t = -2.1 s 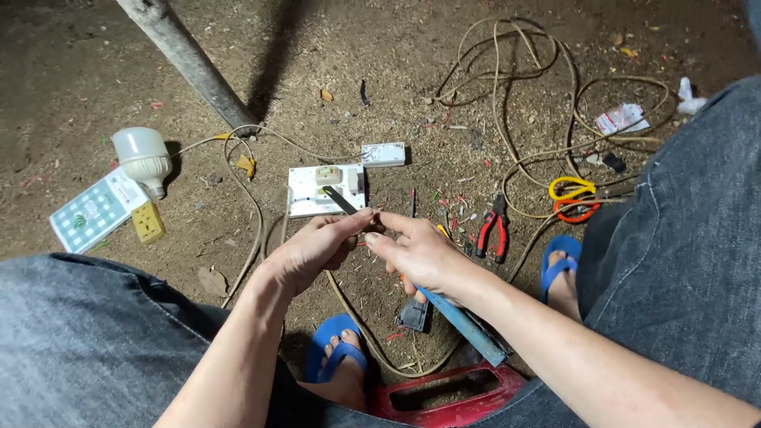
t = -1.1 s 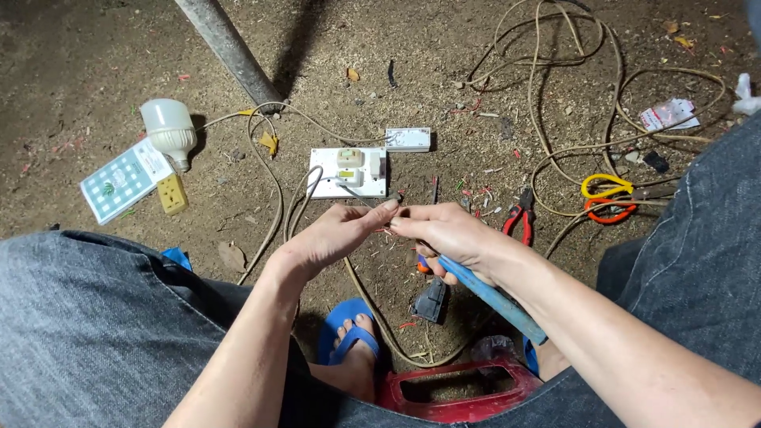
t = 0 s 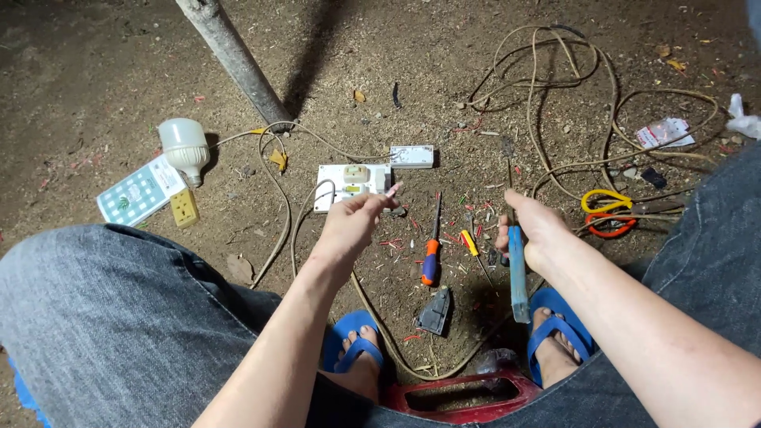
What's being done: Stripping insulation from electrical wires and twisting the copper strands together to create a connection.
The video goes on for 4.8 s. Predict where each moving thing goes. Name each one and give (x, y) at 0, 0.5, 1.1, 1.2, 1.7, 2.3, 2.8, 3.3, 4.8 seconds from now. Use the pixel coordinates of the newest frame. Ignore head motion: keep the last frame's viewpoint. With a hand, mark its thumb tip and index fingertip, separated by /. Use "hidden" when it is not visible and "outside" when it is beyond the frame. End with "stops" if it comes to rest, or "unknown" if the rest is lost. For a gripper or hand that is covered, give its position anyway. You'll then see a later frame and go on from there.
blue-handled knife: (515, 235) (548, 269) (574, 265) (584, 259) stops
left hand: (385, 193)/(396, 202) (391, 185)/(394, 185) (405, 201)/(406, 205) (408, 203)/(404, 208) (407, 216)/(406, 218) (412, 225)/(411, 232) (414, 231)/(412, 235) (405, 224)/(403, 229) (401, 216)/(407, 230)
right hand: (509, 192)/(511, 211) (550, 246)/(551, 254) (590, 228)/(629, 225) (513, 219)/(518, 206) (410, 232)/(411, 227) (410, 231)/(410, 220) (411, 225)/(416, 222) (403, 213)/(415, 217) (407, 207)/(407, 214)

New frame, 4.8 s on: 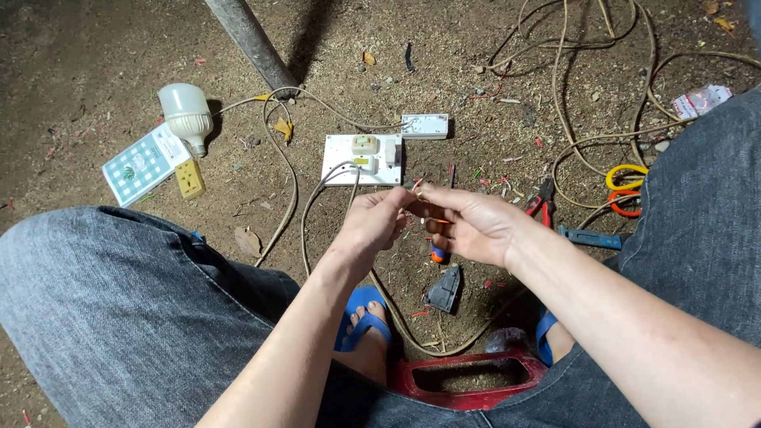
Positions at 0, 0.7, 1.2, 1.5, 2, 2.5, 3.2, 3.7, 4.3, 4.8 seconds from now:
beige electrical wire: (319, 188) (319, 188) (318, 188) (319, 185) (335, 179) (354, 174) (319, 192) (311, 192) stops
left hand: (414, 195)/(419, 211) (411, 189)/(426, 209) (404, 184)/(417, 195) (394, 191)/(402, 202) (412, 201)/(420, 216) (419, 197)/(424, 218) (405, 208)/(407, 227) (404, 195)/(404, 214) (402, 180)/(414, 191) (397, 181)/(413, 189)
right hand: (420, 185)/(420, 192) (445, 171)/(448, 179) (456, 175)/(448, 174) (493, 226)/(490, 230) (438, 234)/(430, 221) (419, 209)/(415, 204) (406, 201)/(406, 207) (412, 187)/(413, 194) (419, 183)/(416, 184) (402, 175)/(403, 173)

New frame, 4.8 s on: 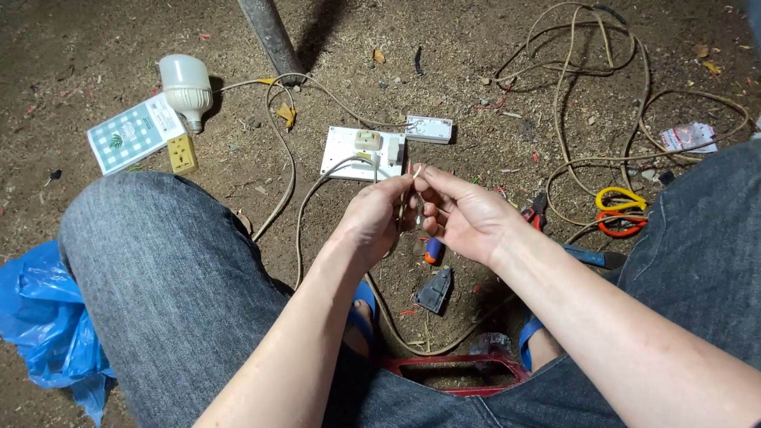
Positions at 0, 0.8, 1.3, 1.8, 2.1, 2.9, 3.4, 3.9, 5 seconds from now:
beige electrical wire: (321, 178) (329, 181) (327, 186) (340, 201) (340, 201) (342, 203) (341, 201) stops
left hand: (413, 176)/(427, 185) (429, 184)/(437, 197) (434, 181)/(449, 203) (434, 178)/(444, 207) (427, 175)/(441, 199) (422, 174)/(438, 194) (428, 181)/(443, 199) (434, 187)/(444, 209) (447, 196)/(451, 216)
right hand: (419, 170)/(417, 169) (436, 179)/(437, 176) (437, 172)/(443, 182) (437, 169)/(444, 180) (432, 171)/(439, 177) (431, 173)/(436, 173) (433, 171)/(438, 174) (431, 174)/(440, 181) (437, 184)/(458, 205)

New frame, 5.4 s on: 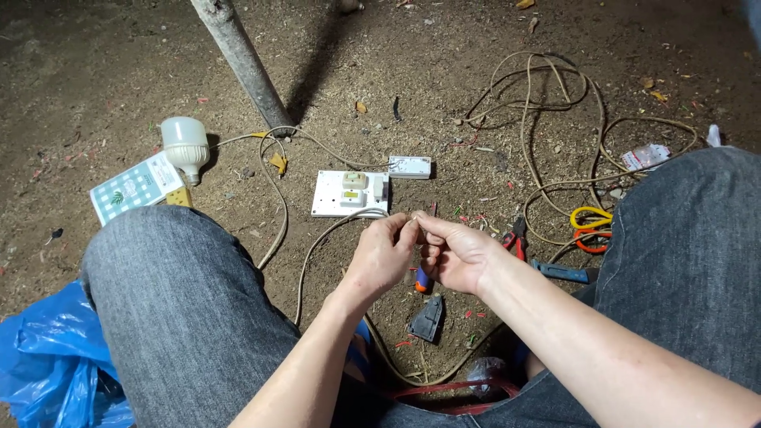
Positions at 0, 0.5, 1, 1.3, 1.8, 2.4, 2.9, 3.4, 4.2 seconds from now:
beige electrical wire: (331, 227) (337, 224) (388, 198) (344, 217) (349, 213) (355, 207) (359, 203) (352, 207) (347, 212)
left hand: (422, 225)/(427, 242) (423, 242)/(423, 247) (361, 209)/(362, 210) (432, 252)/(425, 228) (438, 229)/(439, 243) (433, 217)/(439, 247) (425, 217)/(427, 247) (423, 217)/(424, 246) (416, 219)/(423, 245)
right hand: (413, 210)/(434, 231) (446, 198)/(454, 216) (472, 184)/(483, 208) (451, 203)/(463, 222) (430, 214)/(438, 224) (433, 217)/(445, 233) (428, 215)/(438, 231) (426, 211)/(435, 226) (421, 213)/(429, 229)

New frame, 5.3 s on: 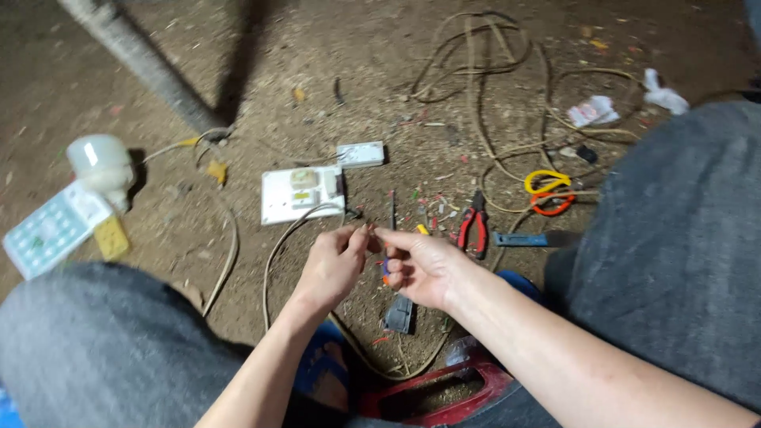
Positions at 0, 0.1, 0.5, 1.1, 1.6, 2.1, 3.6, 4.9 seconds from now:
beige electrical wire: (295, 222) (301, 221) (303, 214) (291, 224) (287, 228) (289, 228) (287, 239) (286, 238)
left hand: (367, 228)/(380, 249) (373, 229)/(385, 250) (371, 217)/(389, 237) (377, 221)/(384, 241) (388, 229)/(394, 242) (386, 237)/(395, 248) (376, 234)/(383, 252) (372, 242)/(384, 261)
right hand: (376, 228)/(388, 243) (385, 228)/(395, 241) (396, 221)/(397, 235) (385, 218)/(386, 224) (383, 215)/(393, 224) (383, 220)/(401, 234) (371, 225)/(383, 236) (368, 233)/(389, 244)

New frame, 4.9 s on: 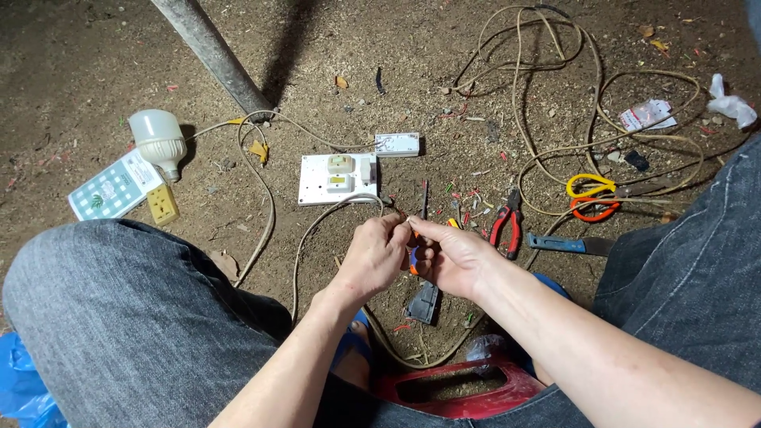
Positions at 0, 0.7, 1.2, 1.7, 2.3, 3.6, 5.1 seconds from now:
beige electrical wire: (326, 212) (323, 216) (323, 217) (319, 220) (323, 217) (325, 215) (340, 192)
left hand: (407, 225)/(417, 246) (400, 212)/(413, 235) (401, 213)/(416, 233) (395, 216)/(389, 209) (402, 220)/(386, 207) (411, 217)/(400, 210) (396, 228)/(408, 237)
right hand: (404, 216)/(424, 229) (400, 206)/(414, 214) (398, 205)/(409, 213) (401, 214)/(408, 215) (403, 215)/(413, 219) (410, 217)/(414, 215) (547, 251)/(545, 252)

